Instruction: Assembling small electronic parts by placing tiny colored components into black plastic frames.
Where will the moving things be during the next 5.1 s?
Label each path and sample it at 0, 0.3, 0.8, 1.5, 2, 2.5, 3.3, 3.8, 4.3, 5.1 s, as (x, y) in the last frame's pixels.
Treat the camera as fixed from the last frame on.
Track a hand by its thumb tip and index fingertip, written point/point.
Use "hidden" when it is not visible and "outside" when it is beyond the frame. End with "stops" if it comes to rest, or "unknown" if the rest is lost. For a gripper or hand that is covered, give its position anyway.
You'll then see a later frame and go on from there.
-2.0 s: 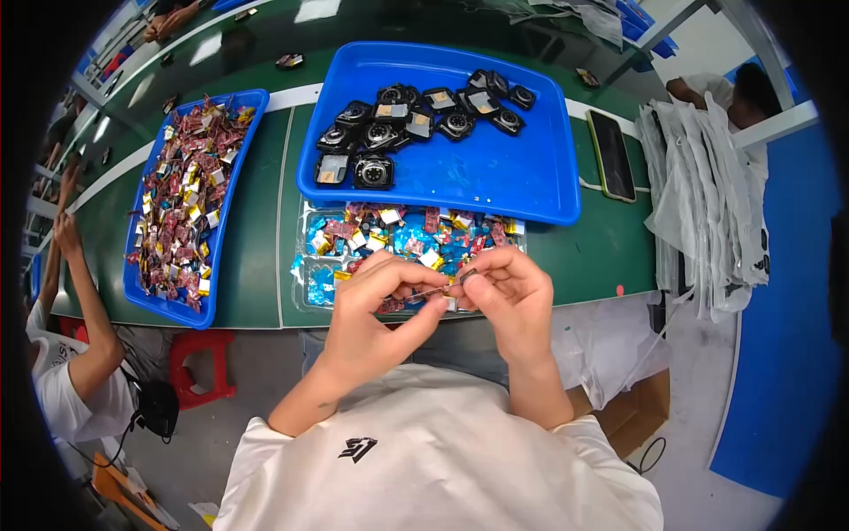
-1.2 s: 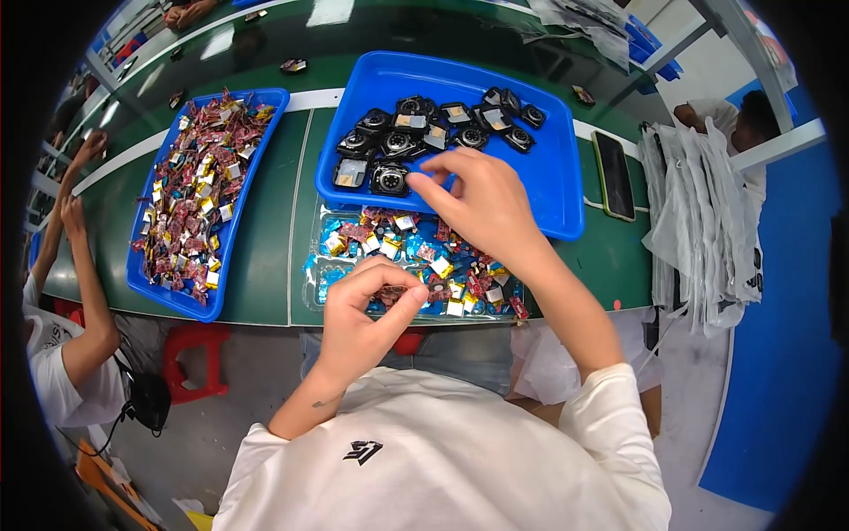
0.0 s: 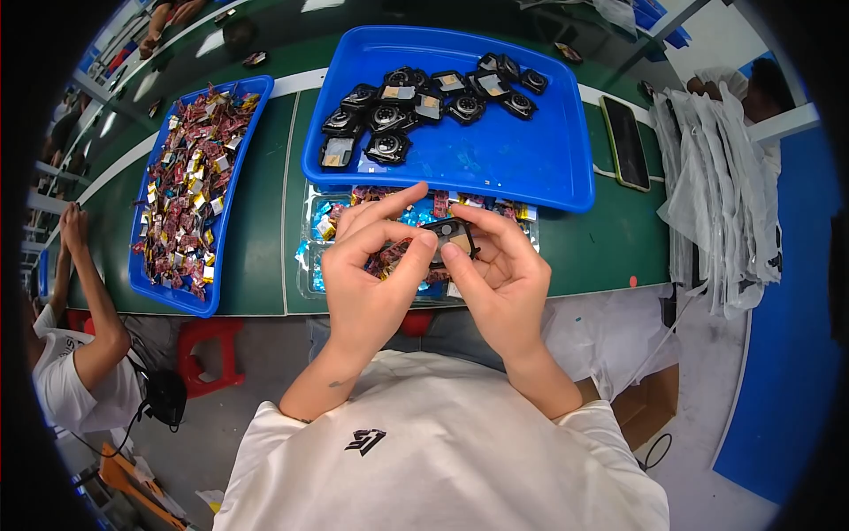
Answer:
black plastic watch frame: (450, 240) (449, 242) (457, 246) (465, 247) (471, 255) (473, 258) (474, 244) (327, 15) (317, 45) (243, 60)
red circuit board with battery: (395, 252) (397, 253) (404, 280) (432, 270) (452, 263) (453, 263) (454, 246) (335, 20) (325, 45) (250, 58)
left hand: (427, 239)/(428, 238) (432, 241)/(431, 238) (438, 256)/(439, 241) (436, 276)/(444, 257) (440, 281)/(440, 262) (442, 279)/(443, 264) (457, 251)/(450, 233) (319, 11)/(307, 21) (313, 31)/(301, 40) (411, 281)/(394, 297)
right hand: (449, 249)/(455, 208) (451, 249)/(458, 215) (472, 240)/(476, 224) (471, 241)/(484, 222) (471, 259)/(475, 232) (473, 256)/(475, 235) (467, 254)/(471, 222) (536, 244)/(542, 233) (522, 253)/(528, 244) (501, 259)/(510, 241)

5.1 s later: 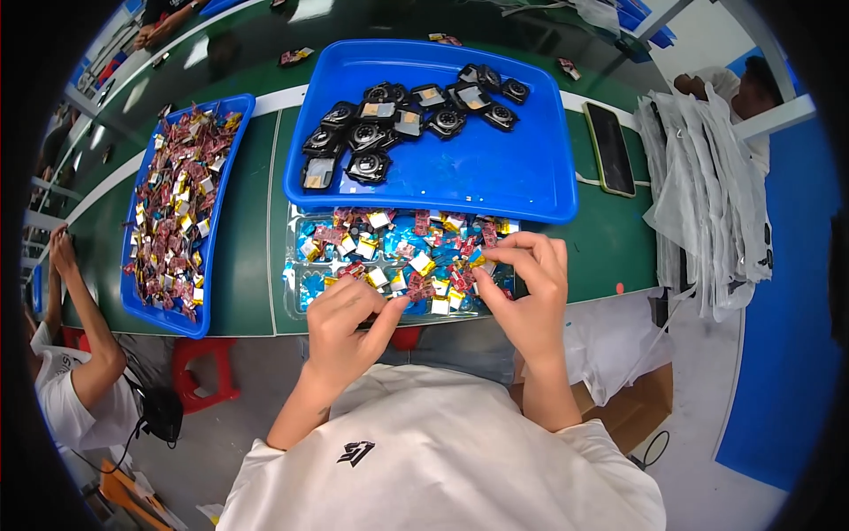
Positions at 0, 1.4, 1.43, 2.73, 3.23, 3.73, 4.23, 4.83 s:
black plastic watch frame: (471, 97) (471, 97) (471, 97) (471, 97) (471, 97) (469, 98) (470, 179) (437, 242)
red circuit board with battery: (464, 269) (439, 284) (440, 285) (420, 310) (401, 304) (392, 261) (393, 268) (377, 269)
left hand: (395, 298)/(379, 315) (424, 295)/(418, 288) (423, 295)/(417, 288) (431, 315)/(432, 305) (411, 317)/(414, 313) (415, 264)/(422, 262) (415, 268)/(424, 268) (423, 267)/(418, 261)
right hand: (484, 273)/(492, 254) (451, 295)/(461, 287) (450, 297)/(460, 287) (462, 317)/(461, 312) (457, 295)/(462, 281) (466, 93)/(458, 77) (485, 185)/(503, 164) (444, 259)/(457, 224)

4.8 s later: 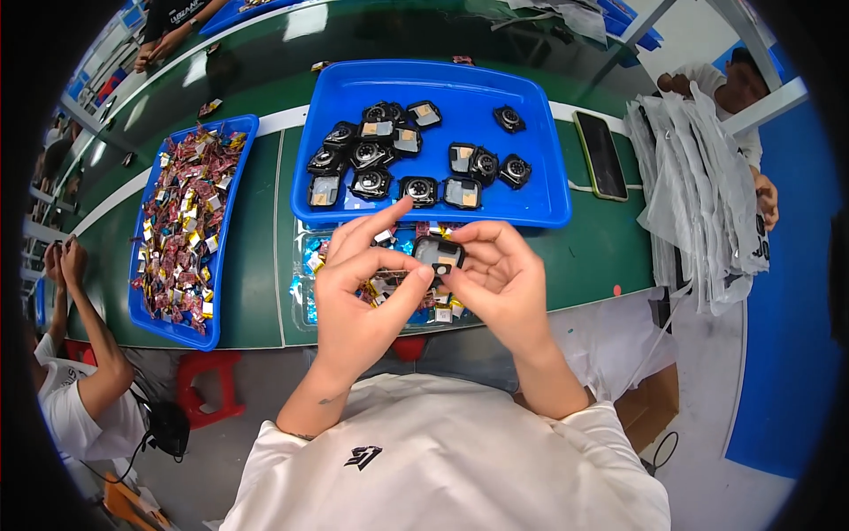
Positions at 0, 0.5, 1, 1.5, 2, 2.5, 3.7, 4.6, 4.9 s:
black plastic watch frame: (438, 255) (433, 268) (431, 266) (441, 282) (438, 288) (434, 289) (544, 77) (529, 79) (529, 79)
red circuit board with battery: (382, 281) (387, 285) (413, 290) (437, 293) (437, 300) (429, 295) (536, 74) (474, 76) (474, 76)
left hand: (425, 279)/(420, 273) (420, 272)/(418, 266) (423, 278)/(421, 266) (418, 298)/(415, 289) (427, 296)/(417, 281) (427, 297)/(408, 272) (395, 302)/(391, 283) (397, 301)/(395, 281) (394, 304)/(393, 288)
right hand: (445, 270)/(456, 237) (438, 284)/(438, 251) (449, 269)/(449, 254) (446, 280)/(454, 266) (443, 293)/(455, 285) (447, 289)/(462, 287) (555, 67)/(555, 71) (449, 278)/(440, 261) (445, 287)/(454, 278)

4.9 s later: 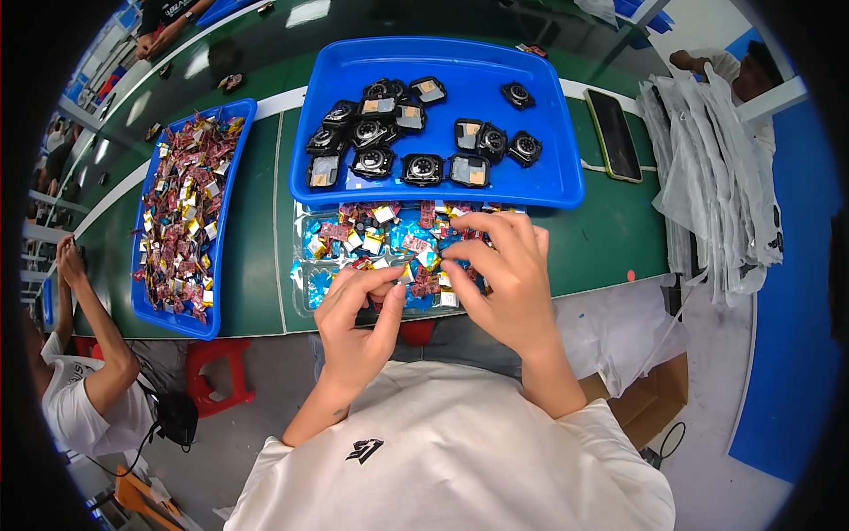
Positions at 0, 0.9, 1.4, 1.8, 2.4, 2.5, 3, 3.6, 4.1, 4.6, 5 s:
black plastic watch frame: (492, 141) (492, 141) (492, 141) (492, 141) (492, 141) (492, 141) (492, 141) (492, 141) (492, 141) (531, 118) (476, 249)
red circuit board with battery: (426, 283) (424, 280) (406, 277) (409, 296) (406, 297) (404, 295) (397, 266) (389, 254) (367, 262) (381, 281) (385, 299)
left hand: (397, 287)/(396, 270) (429, 296)/(430, 242) (418, 291)/(412, 280) (431, 303)/(427, 295) (431, 293)/(434, 293) (434, 292)/(438, 293) (413, 260)/(424, 264) (381, 245)/(390, 250) (368, 257)/(379, 263) (404, 277)/(408, 276) (430, 289)/(429, 282)
right hand: (451, 269)/(460, 260) (443, 294)/(434, 274) (445, 293)/(443, 260) (456, 288)/(455, 278) (469, 290)/(472, 265) (468, 292)/(472, 270) (441, 288)/(465, 249) (470, 252)/(483, 219) (514, 197)/(513, 159) (537, 125)/(526, 107) (470, 250)/(463, 212)

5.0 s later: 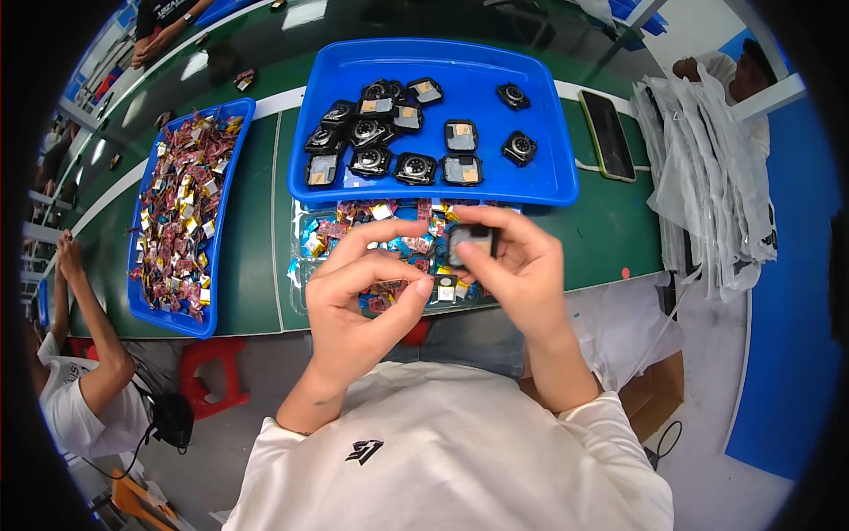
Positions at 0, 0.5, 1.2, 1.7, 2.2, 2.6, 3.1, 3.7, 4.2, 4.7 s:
black plastic watch frame: (471, 246) (445, 277) (441, 273) (454, 268) (462, 282) (445, 277) (461, 275) (545, 58) (523, 53) (523, 53)
red circuit board with battery: (382, 295) (393, 289) (410, 288) (418, 281) (443, 284) (440, 290) (446, 288) (537, 54) (519, 51) (519, 51)
left hand: (426, 286)/(425, 278) (424, 275)/(427, 271) (434, 281)/(432, 273) (433, 285)/(430, 272) (432, 292)/(433, 285) (429, 284)/(420, 273) (426, 295)/(423, 259) (406, 290)/(402, 255) (409, 286)/(412, 271) (437, 298)/(436, 266)
right hand: (466, 247)/(459, 209) (437, 283)/(430, 247) (457, 274)/(443, 253) (462, 266)/(460, 246) (457, 280)/(456, 264) (448, 284)/(453, 264) (514, 290)/(482, 270) (559, 61)/(555, 51) (540, 249)/(546, 224) (496, 272)/(503, 264)

